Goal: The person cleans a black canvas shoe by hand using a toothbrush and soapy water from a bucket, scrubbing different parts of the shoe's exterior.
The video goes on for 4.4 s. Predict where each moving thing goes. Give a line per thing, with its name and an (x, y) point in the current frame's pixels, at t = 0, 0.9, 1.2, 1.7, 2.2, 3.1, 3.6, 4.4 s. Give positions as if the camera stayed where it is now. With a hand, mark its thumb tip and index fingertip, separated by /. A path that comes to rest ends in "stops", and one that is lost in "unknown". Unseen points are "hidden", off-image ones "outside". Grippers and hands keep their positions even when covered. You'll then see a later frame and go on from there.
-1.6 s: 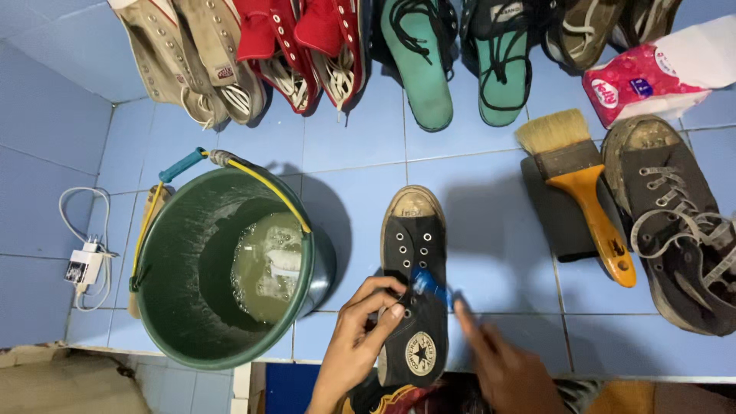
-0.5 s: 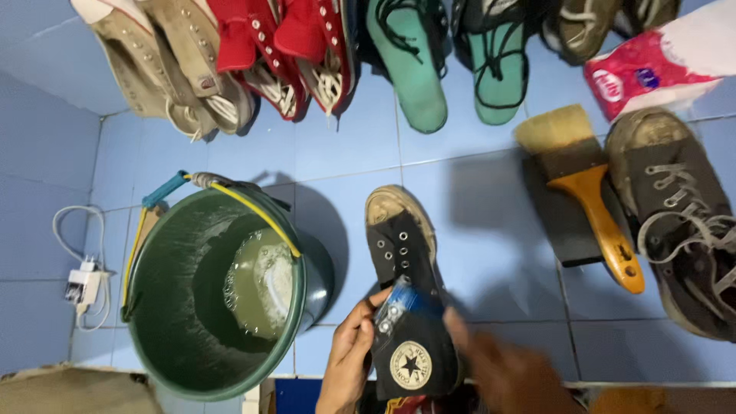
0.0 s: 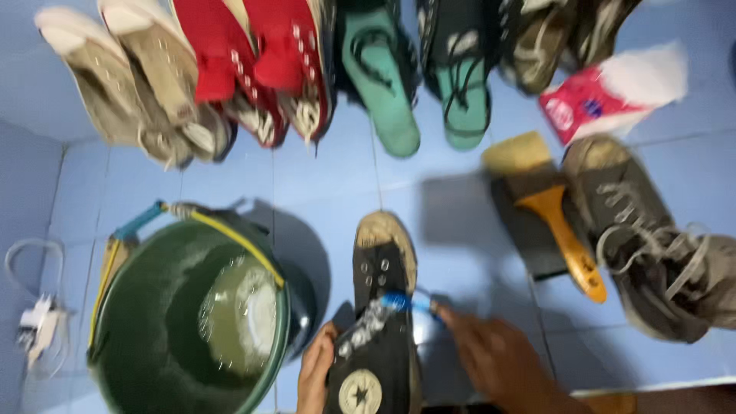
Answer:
black high-top canvas shoe without laces: (382, 320) (380, 321) (380, 314) (387, 320) (387, 322) (387, 328) (404, 317) (422, 310)
blue toothbrush: (416, 306) (411, 287) (408, 309) (415, 299) (423, 286) (420, 289) (417, 335) (436, 325)
left hand: (329, 330)/(335, 346) (316, 322)/(335, 330) (336, 354)/(324, 323) (323, 323)/(341, 318) (324, 329)/(340, 313) (329, 328)/(332, 352) (356, 328)/(367, 351) (378, 346)/(405, 357)
right hand: (458, 342)/(440, 312) (437, 278)/(448, 283) (429, 284)/(452, 298) (444, 272)/(447, 276) (447, 265)/(458, 271) (451, 267)/(464, 282) (447, 299)/(454, 311) (470, 286)/(481, 298)

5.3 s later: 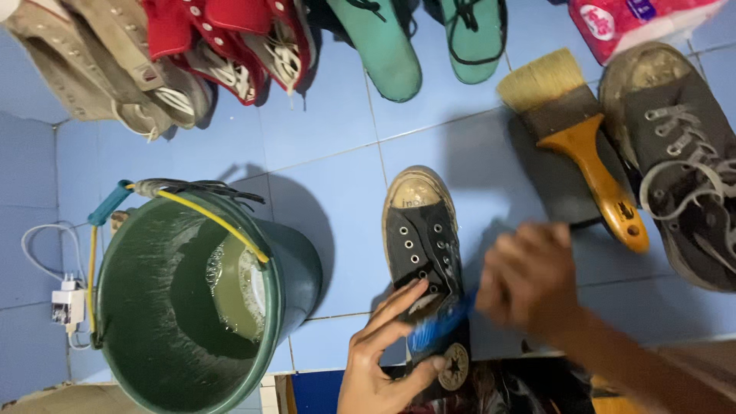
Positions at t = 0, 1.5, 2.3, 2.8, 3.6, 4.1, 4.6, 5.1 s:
black high-top canvas shoe without laces: (428, 279) (421, 281) (411, 285) (404, 286) (405, 285) (411, 282) stops
blue toothbrush: (449, 319) (436, 306) (446, 294) (444, 299) (437, 317) (436, 290) (430, 296) (443, 274)
left hand: (441, 354)/(431, 346) (389, 328)/(379, 337) (357, 327)/(360, 335) (344, 330)/(349, 329) (344, 325)/(354, 316) (360, 326)/(365, 329) (365, 329)/(370, 331) (357, 328)/(363, 338)
right hand: (485, 272)/(496, 274) (476, 266)/(479, 278) (483, 251)/(492, 265) (475, 245)/(488, 264) (460, 262)/(471, 271) (466, 241)/(478, 254) (460, 252)/(469, 261) (479, 229)/(490, 245)

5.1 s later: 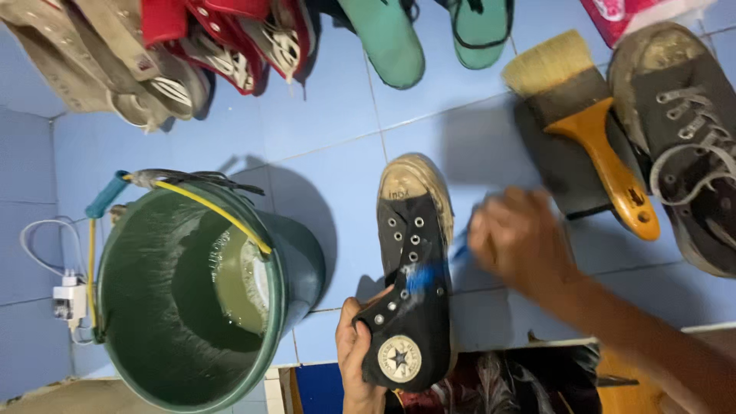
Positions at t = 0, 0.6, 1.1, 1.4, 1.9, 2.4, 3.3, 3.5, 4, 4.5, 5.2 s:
black high-top canvas shoe without laces: (413, 274) (409, 278) (400, 281) (403, 284) (404, 283) (407, 282) (398, 290) (399, 290) (400, 288) (399, 288) (404, 275)
blue toothbrush: (445, 265) (454, 236) (447, 246) (437, 285) (425, 294) (429, 279) (405, 328) (402, 325) (415, 304) (410, 334) (433, 304)
left hand: (359, 320)/(365, 331) (348, 318)/(352, 333) (336, 322)/(356, 323) (351, 324)/(357, 338) (366, 327)/(357, 350) (360, 319)/(366, 339) (402, 387)/(396, 337) (396, 374)/(403, 348) (384, 360)/(399, 344) (367, 369)/(398, 343) (375, 323)/(390, 301)
right hand: (482, 219)/(493, 234) (487, 196)/(495, 207) (488, 199)/(496, 213) (455, 232)/(474, 245) (451, 245)/(469, 262) (458, 237)/(468, 251) (409, 276)/(430, 267) (413, 263)/(429, 262) (430, 237)/(449, 248) (422, 270)/(437, 277) (478, 351)/(453, 307)

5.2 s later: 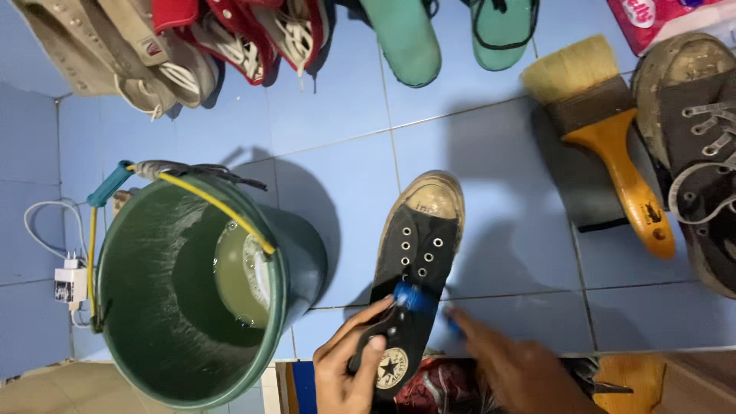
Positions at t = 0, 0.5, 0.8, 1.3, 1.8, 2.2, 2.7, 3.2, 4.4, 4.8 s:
black high-top canvas shoe without laces: (412, 283) (412, 282) (407, 281) (411, 253) (414, 250) (413, 253) (406, 263) stops
blue toothbrush: (437, 310) (450, 258) (433, 286) (413, 298) (399, 310) (433, 259) (449, 234) (460, 232) (440, 256) (447, 243)
left hand: (380, 331)/(395, 308) (366, 331)/(388, 317) (353, 320)/(374, 320) (355, 306)/(387, 286) (361, 308)/(389, 279) (355, 306)/(383, 276) (338, 316)/(354, 305) (328, 312)/(336, 308) (339, 309)/(372, 288) (338, 307)/(348, 337)
right hand: (480, 361)/(458, 315) (513, 316)/(473, 269) (473, 333)/(452, 294) (453, 350)/(442, 307) (448, 358)/(428, 309) (472, 298)/(456, 262) (514, 270)/(473, 234) (486, 239)/(513, 232) (478, 279)/(482, 272) (480, 275)/(493, 268)

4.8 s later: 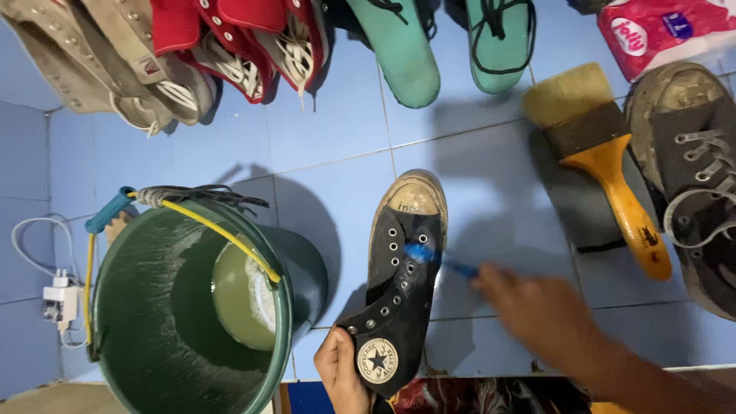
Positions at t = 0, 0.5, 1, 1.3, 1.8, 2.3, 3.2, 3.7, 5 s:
black high-top canvas shoe without laces: (401, 284) (395, 292) (398, 300) (403, 293) (402, 294) (405, 293) stops
blue toothbrush: (446, 262) (469, 251) (427, 285) (396, 360) (420, 356) (423, 342) (421, 313) (421, 291) (461, 236)
left hand: (339, 329)/(349, 360) (320, 318)/(339, 305) (340, 341)/(368, 320) (369, 355)/(369, 349) (379, 367)/(385, 357) (384, 359)/(388, 358) (341, 337)/(347, 368) (332, 334)/(349, 359) (357, 351)/(375, 354)
right hand: (480, 294)/(492, 287) (499, 216)/(524, 230) (458, 302)/(472, 297) (429, 392)/(417, 371) (471, 401)/(449, 368) (467, 386)/(458, 364) (454, 353)/(456, 341) (458, 326)/(465, 318) (493, 275)/(514, 273)

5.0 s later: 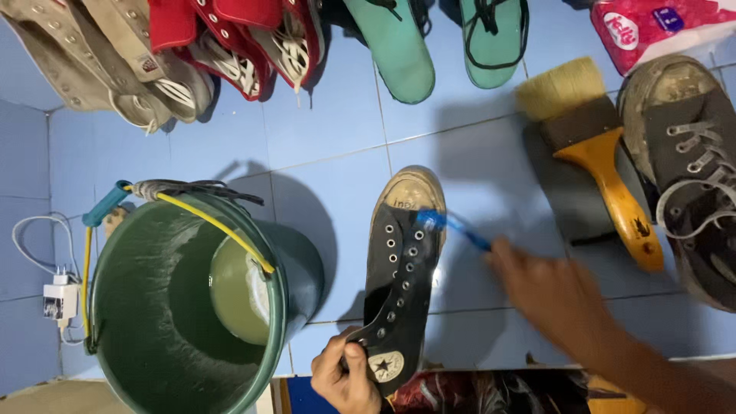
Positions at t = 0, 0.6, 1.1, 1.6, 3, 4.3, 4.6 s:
black high-top canvas shoe without laces: (401, 279) (397, 278) (407, 275) (410, 272) (418, 250) (436, 262) (437, 263)
blue toothbrush: (458, 229) (422, 302) (430, 275) (405, 300) (490, 264) (468, 234) (454, 269)
left hand: (353, 342)/(371, 345) (338, 340)/(354, 349) (367, 339)/(385, 336) (371, 359)/(402, 350) outside/(399, 358) (419, 293)/(409, 216) (415, 293)/(417, 220)
right hand: (489, 268)/(511, 265) (450, 349)/(458, 336) (464, 317)/(468, 300) (440, 314)/(392, 290) (464, 282)/(455, 279) (526, 281)/(492, 246) (540, 319)/(481, 280)

